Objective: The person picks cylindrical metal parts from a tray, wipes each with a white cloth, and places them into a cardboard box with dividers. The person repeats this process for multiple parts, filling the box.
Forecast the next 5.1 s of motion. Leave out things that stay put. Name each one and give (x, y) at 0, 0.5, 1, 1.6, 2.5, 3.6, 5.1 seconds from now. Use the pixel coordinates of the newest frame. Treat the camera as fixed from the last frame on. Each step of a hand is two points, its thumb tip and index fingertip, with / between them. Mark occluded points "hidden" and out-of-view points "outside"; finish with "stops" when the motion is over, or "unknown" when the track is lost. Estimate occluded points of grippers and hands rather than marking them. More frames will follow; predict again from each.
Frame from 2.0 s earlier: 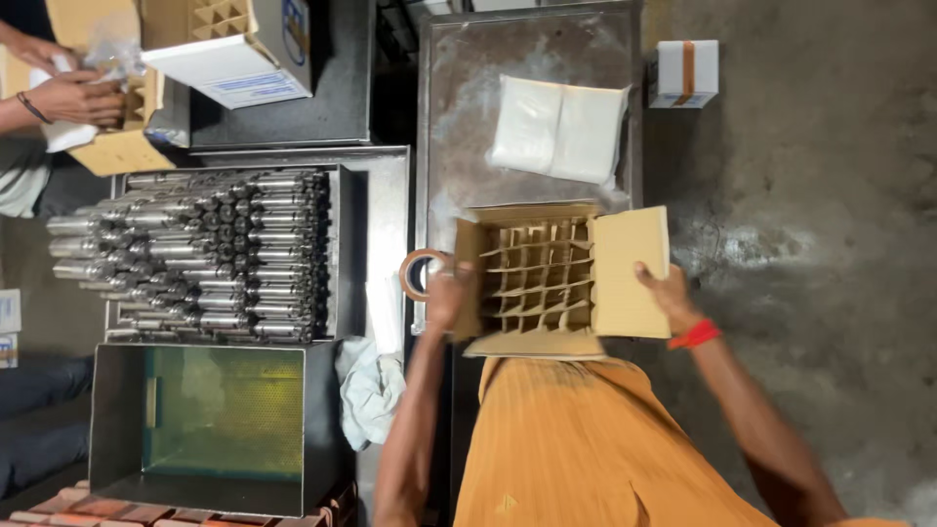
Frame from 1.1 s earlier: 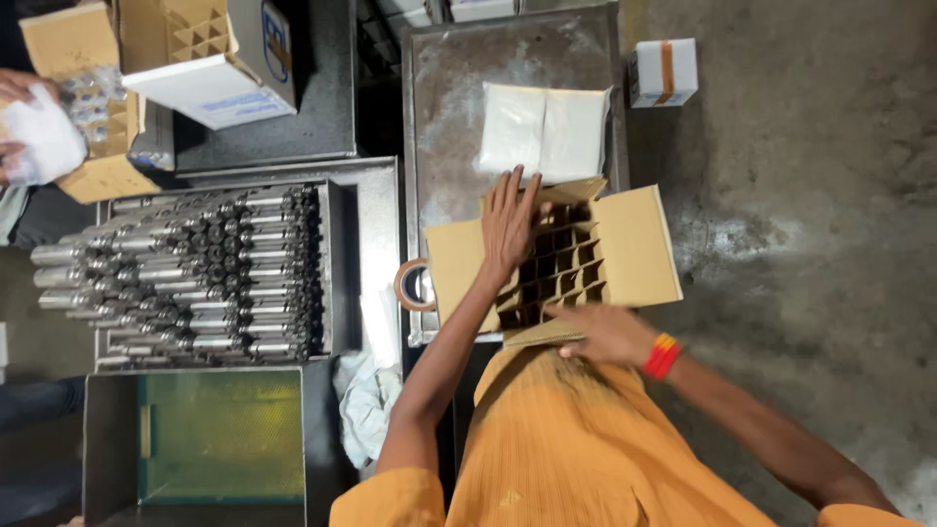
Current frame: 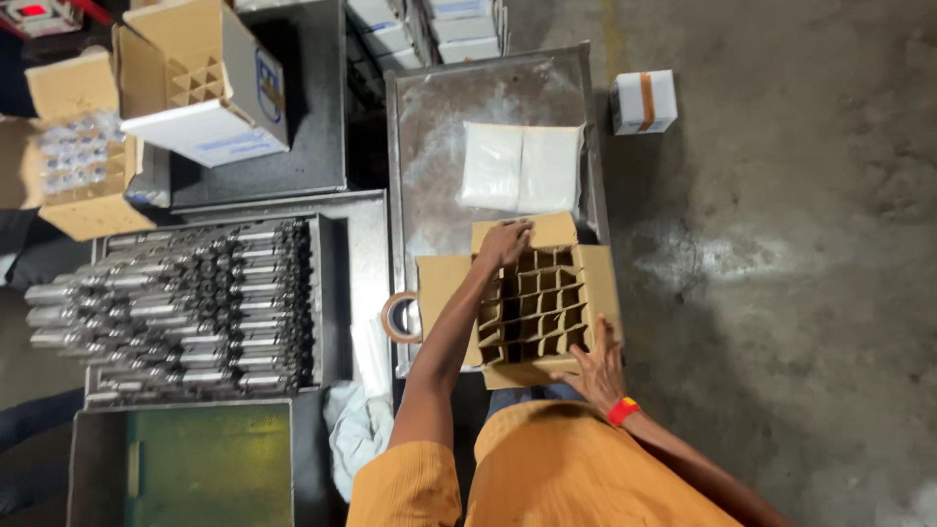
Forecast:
cardboard box with dividers: (530, 305) (543, 256) (536, 259) stops
folded bundle of white plastic bags: (370, 351) (370, 351) (370, 351) (370, 351) (370, 351) (395, 324) (430, 359)
left hand: (541, 223)/(544, 212) (548, 178)/(551, 173) (497, 215)/(494, 199) (500, 289)/(501, 265) (425, 321)/(395, 324) (413, 311)/(410, 311) (457, 349)/(460, 329)
right hand: (552, 371)/(572, 346) (568, 302)/(581, 277) (561, 315)/(581, 286) (572, 205)/(577, 197) (431, 347)/(431, 321) (444, 317)/(447, 298) (495, 344)/(498, 326)

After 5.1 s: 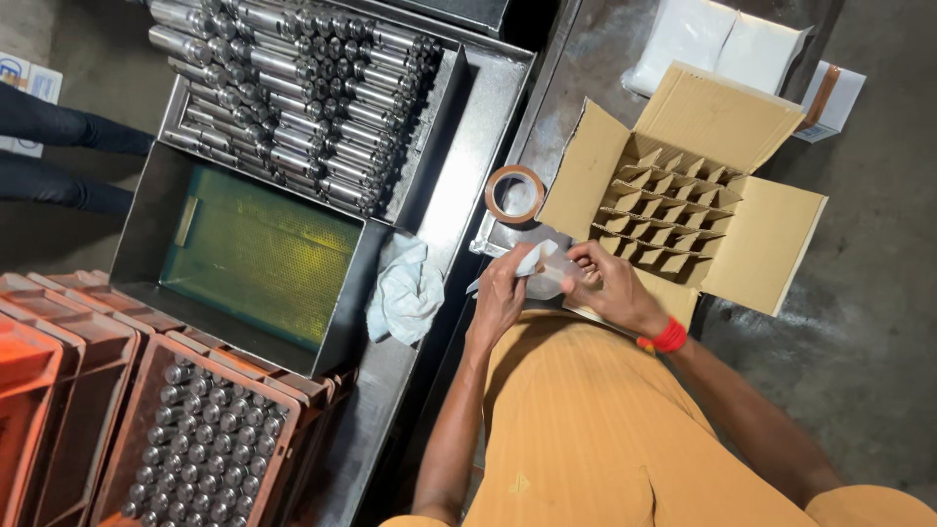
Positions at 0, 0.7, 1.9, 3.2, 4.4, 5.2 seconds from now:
folded bundle of white plastic bags: (515, 266) (427, 259) (432, 251) (604, 241) (591, 233) (528, 222)
cylindrical metal part: hidden hidden (392, 122) (673, 195) (647, 183) (647, 183)
small clear plastic bag: (548, 266) (475, 265) (481, 258) (665, 193) (647, 183) (647, 183)
left hand: (520, 269)/(533, 252) (486, 267)/(477, 235) (494, 246)/(496, 254) (594, 261)/(586, 238) (597, 238)/(574, 195) (514, 216)/(518, 198)
right hand: (562, 282)/(569, 267) (512, 259)/(525, 258) (438, 140)/(450, 108) (663, 215)/(667, 186) (645, 297)/(673, 279) (641, 304)/(670, 286)

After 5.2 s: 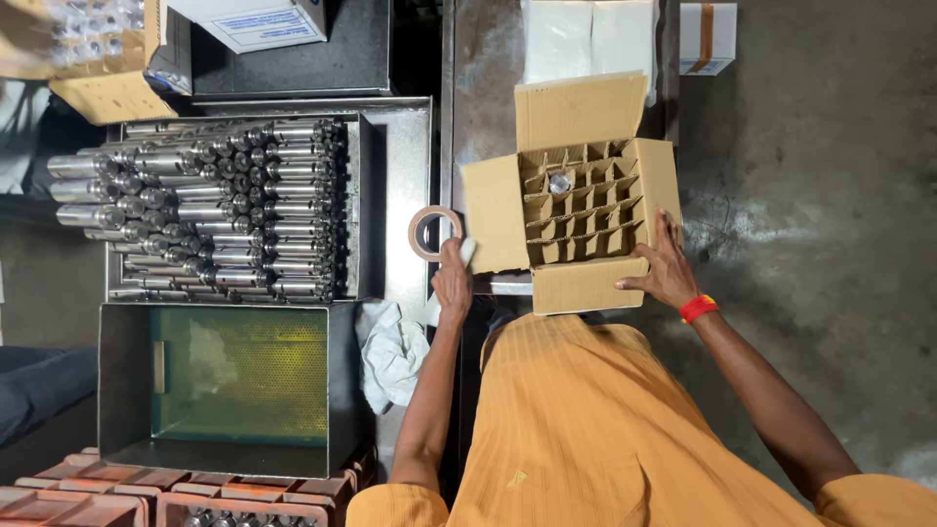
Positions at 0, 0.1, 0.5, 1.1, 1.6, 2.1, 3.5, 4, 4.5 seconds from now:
brown tape roll: (435, 233) (434, 233) (397, 218) (656, 274) (650, 282) (668, 280) stops
folded bundle of white plastic bags: (460, 261) (452, 258) (396, 255) (590, 309) (487, 308) (517, 300) (392, 328) (415, 340) (414, 320)
cylindrical metal part: hidden hidden hidden hidden hidden hidden hidden (223, 195) (265, 224)
small clear plastic bag: hidden hidden hidden hidden hidden hidden (410, 328) (436, 344) (436, 325)
left hand: (461, 248)/(458, 230) (457, 258)/(441, 233) (405, 256)/(399, 228) (596, 314)/(619, 281) (472, 280)/(468, 261) (499, 277)/(498, 265) (412, 321)/(404, 317) (429, 333)/(431, 332) (427, 313)/(432, 314)
right hand: (612, 285)/(632, 257) (609, 286)/(629, 256) (594, 290)/(615, 262) (670, 293)/(672, 271) (656, 281)/(666, 270) (565, 301)/(560, 276) (383, 274)/(390, 274) (230, 205)/(231, 200) (281, 235)/(283, 216)

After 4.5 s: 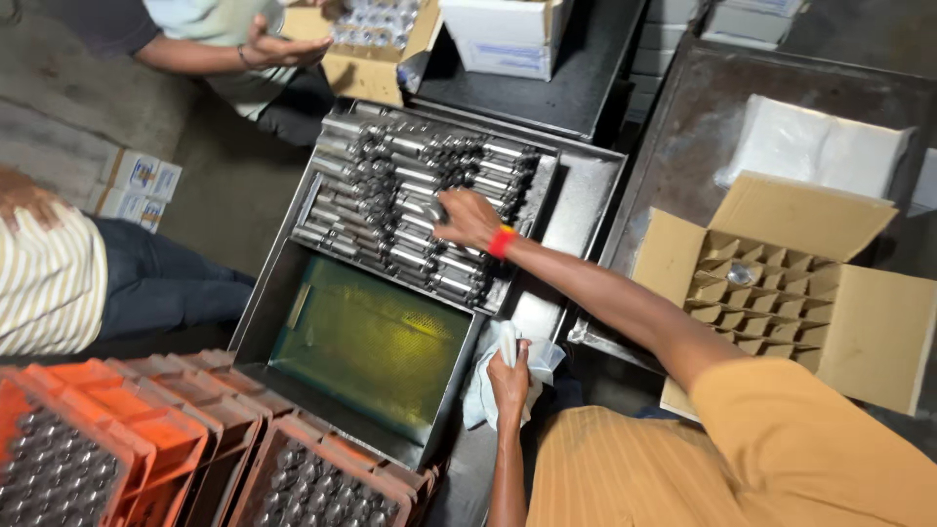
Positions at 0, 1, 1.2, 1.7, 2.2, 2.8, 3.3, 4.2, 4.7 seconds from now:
folded bundle of white plastic bags: (508, 346) (672, 353) (701, 374) (596, 346) (600, 347) (594, 338) (542, 357) (518, 341) (659, 372)
cylindrical metal part: (436, 212) (754, 345) (742, 345) (715, 296) (727, 296) stops
cylindrical metal part: hidden hidden hidden hidden hidden hidden hidden (463, 181) (700, 357)
small clear plastic bag: (542, 359) (716, 317) (729, 326) (711, 297) (727, 296) stops
small clear plastic bag: hidden hidden hidden hidden hidden (615, 363) (596, 376) (546, 346) (672, 340)
left hand: (524, 343)/(527, 347) (677, 350)/(695, 319) (699, 362)/(716, 343) (617, 321)/(611, 316) (602, 322)/(605, 313) (587, 351)/(585, 336) (563, 346)/(560, 320) (530, 337)/(537, 341) (663, 347)/(672, 345)
right hand: (431, 226)/(438, 210) (698, 368)/(735, 352) (729, 363)/(749, 354) (708, 309)/(693, 282) (709, 297)/(704, 293) (617, 348)/(619, 342) (569, 341)/(581, 347) (454, 189)/(461, 165) (703, 352)/(714, 346)

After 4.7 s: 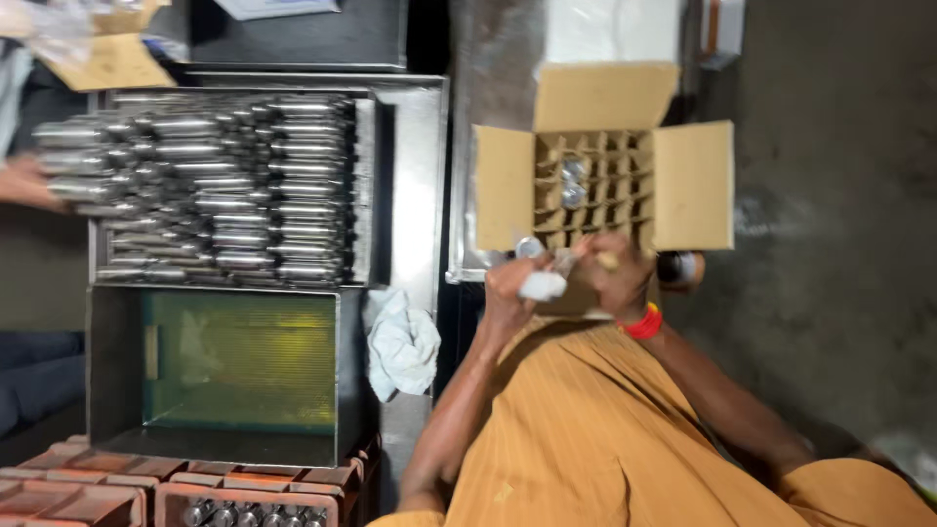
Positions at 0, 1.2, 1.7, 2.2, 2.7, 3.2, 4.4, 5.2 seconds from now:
folded bundle of white plastic bags: (540, 285) (497, 275) (484, 297) (415, 296) (382, 303) (401, 311) (542, 232) (530, 236)
cylindrical metal part: (568, 259) (561, 209) stops
cylindrical metal part: hidden hidden hidden hidden hidden (198, 131) (555, 225) (585, 161)
small clear plastic bag: (539, 253) (561, 209) stops
small clear plastic bag: hidden hidden (476, 263) (473, 289) (404, 309) (418, 303) (524, 222) (585, 161)
left hand: (538, 261)/(545, 255) (500, 249)/(501, 241) (495, 282)/(482, 267) (439, 269)/(428, 264) (404, 297)/(385, 288) (411, 302)/(420, 301) (529, 251)/(544, 218) (547, 245)/(532, 218)
right hand: (576, 251)/(581, 243) (558, 205)/(550, 208) (510, 274)/(515, 278) (472, 278)/(494, 278) (281, 190)/(287, 176) (234, 143)/(208, 125) (562, 256)/(567, 231) (568, 168)/(560, 150)

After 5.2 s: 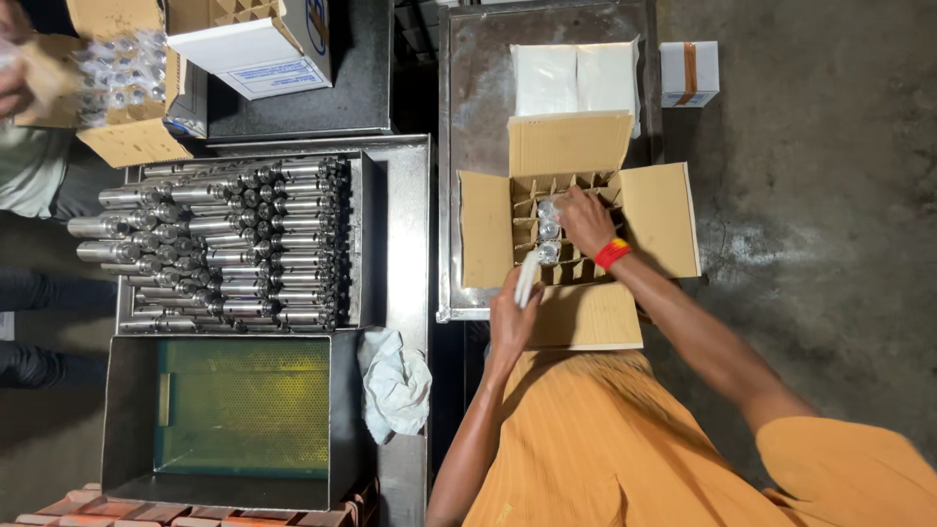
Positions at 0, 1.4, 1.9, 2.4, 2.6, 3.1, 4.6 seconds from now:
folded bundle of white plastic bags: (526, 278) (414, 328) (394, 343) (427, 363) (428, 351) (498, 294) (489, 313)
cylindrical metal part: hidden hidden hidden (217, 175) (281, 208) (523, 287) (569, 232)
small clear plastic bag: hidden (476, 323) (423, 341) (452, 363) (454, 353) (467, 285) (569, 232)
left hand: (542, 285)/(526, 261) (442, 309)/(436, 306) (422, 337)/(409, 333) (443, 360)/(441, 361) (442, 349)/(441, 349) (492, 292)/(503, 267) (505, 300)/(497, 297)
right hand: (560, 211)/(551, 195) (481, 306)/(511, 312) (373, 276)/(380, 273) (224, 217)/(215, 189) (274, 224)/(273, 194) (525, 298)/(527, 274) (519, 314)/(519, 305)

